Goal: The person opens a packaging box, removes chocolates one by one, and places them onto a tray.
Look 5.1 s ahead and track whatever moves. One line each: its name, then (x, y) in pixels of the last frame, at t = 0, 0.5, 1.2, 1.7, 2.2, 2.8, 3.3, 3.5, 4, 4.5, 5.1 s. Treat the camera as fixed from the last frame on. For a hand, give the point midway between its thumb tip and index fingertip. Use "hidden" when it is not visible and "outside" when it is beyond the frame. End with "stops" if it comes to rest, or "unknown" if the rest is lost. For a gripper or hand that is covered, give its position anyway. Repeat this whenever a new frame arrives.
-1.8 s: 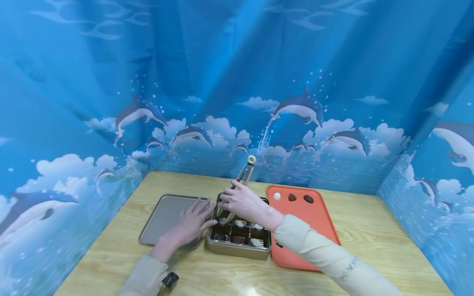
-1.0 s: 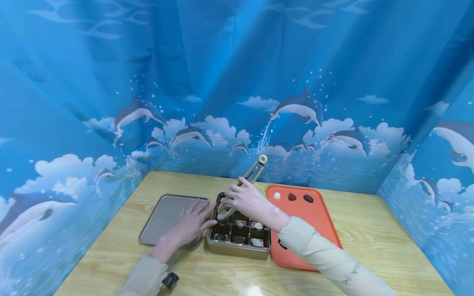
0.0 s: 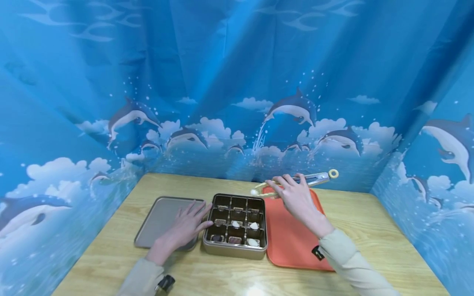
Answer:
metal tongs with cream tips: (298, 182) (315, 191) (314, 191) (305, 184) (266, 182) (249, 187) (254, 186) (262, 185) (278, 186) (316, 183) (326, 192)
white oval chocolate: (254, 192) (277, 203) (275, 211) stops
white teardrop chocolate: (236, 224) (236, 224) (236, 224) (236, 224) (236, 224) (236, 224) (234, 222) (235, 218) (241, 211) (276, 198) (291, 211)
right hand: (271, 188) (291, 198) (288, 197) (276, 191) (246, 201) (237, 211) (239, 209) (244, 204) (256, 200) (292, 191) (304, 201)

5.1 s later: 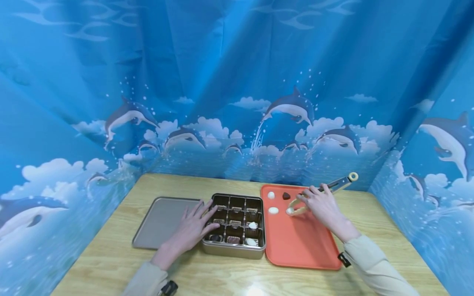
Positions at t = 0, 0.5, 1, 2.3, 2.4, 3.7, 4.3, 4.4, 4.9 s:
metal tongs with cream tips: (324, 191) (329, 188) (314, 182) (264, 187) (264, 189) (309, 190) (345, 198) (350, 200) (353, 207)
white heart chocolate: (253, 225) (253, 225) (253, 225) (252, 224) (252, 224) (262, 202) (296, 200) (301, 201) (308, 210)
right hand: (303, 200) (302, 195) (285, 191) (254, 210) (253, 211) (280, 197) (315, 199) (318, 200) (326, 207)

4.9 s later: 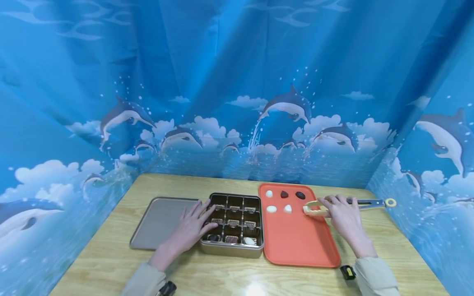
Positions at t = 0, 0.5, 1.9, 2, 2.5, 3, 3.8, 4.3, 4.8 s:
metal tongs with cream tips: (351, 205) (350, 203) (253, 191) (246, 193) (228, 196) (224, 199) (243, 194) (287, 187) (311, 196)
dark round chocolate: (213, 238) (213, 238) (213, 238) (213, 238) (213, 238) (213, 233) (214, 225) (249, 209) (275, 218)
right hand: (324, 206) (321, 202) (229, 210) (224, 215) (211, 222) (206, 229) (223, 214) (262, 201) (285, 211)

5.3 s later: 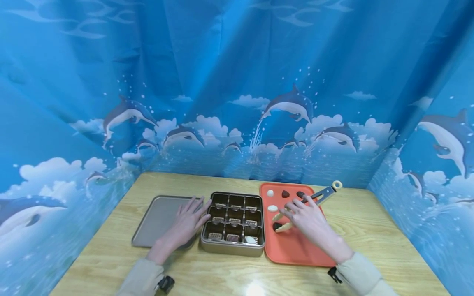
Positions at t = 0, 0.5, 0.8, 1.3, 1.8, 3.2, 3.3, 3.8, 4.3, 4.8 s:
metal tongs with cream tips: (311, 202) (314, 192) (299, 190) (267, 198) (251, 203) (277, 200) (285, 198) (328, 201) (338, 209) (336, 202)
brown rectangular chocolate: (233, 238) (233, 238) (233, 238) (233, 238) hidden (230, 222) (236, 218) (277, 210) (295, 223) (295, 226)
right hand: (287, 214) (285, 203) (269, 203) (241, 215) (232, 224) (250, 210) (256, 208) (295, 206) (310, 217) (303, 209)

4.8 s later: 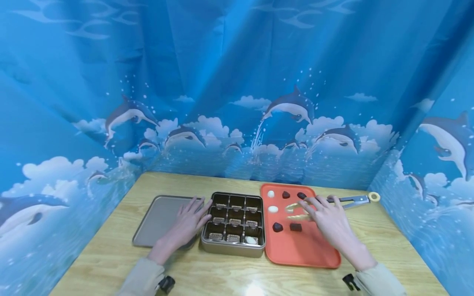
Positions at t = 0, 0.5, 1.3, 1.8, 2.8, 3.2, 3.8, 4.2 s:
metal tongs with cream tips: (336, 203) (314, 199) (274, 204) (267, 203) (280, 206) (271, 208) (285, 201) (322, 195)
white ridged oval chocolate: (251, 240) (251, 240) (251, 240) (251, 240) (250, 239) (250, 240) (249, 230) (273, 206)
right hand: (304, 210) (282, 209) (257, 223) (252, 226) (262, 228) (254, 232) (260, 219) (289, 201)

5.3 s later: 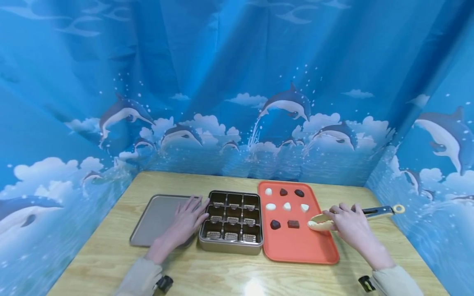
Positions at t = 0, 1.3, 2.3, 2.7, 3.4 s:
metal tongs with cream tips: (358, 215) (345, 213) (342, 224) stops
right hand: (328, 220) (328, 196) (333, 213) (330, 216) (336, 206)

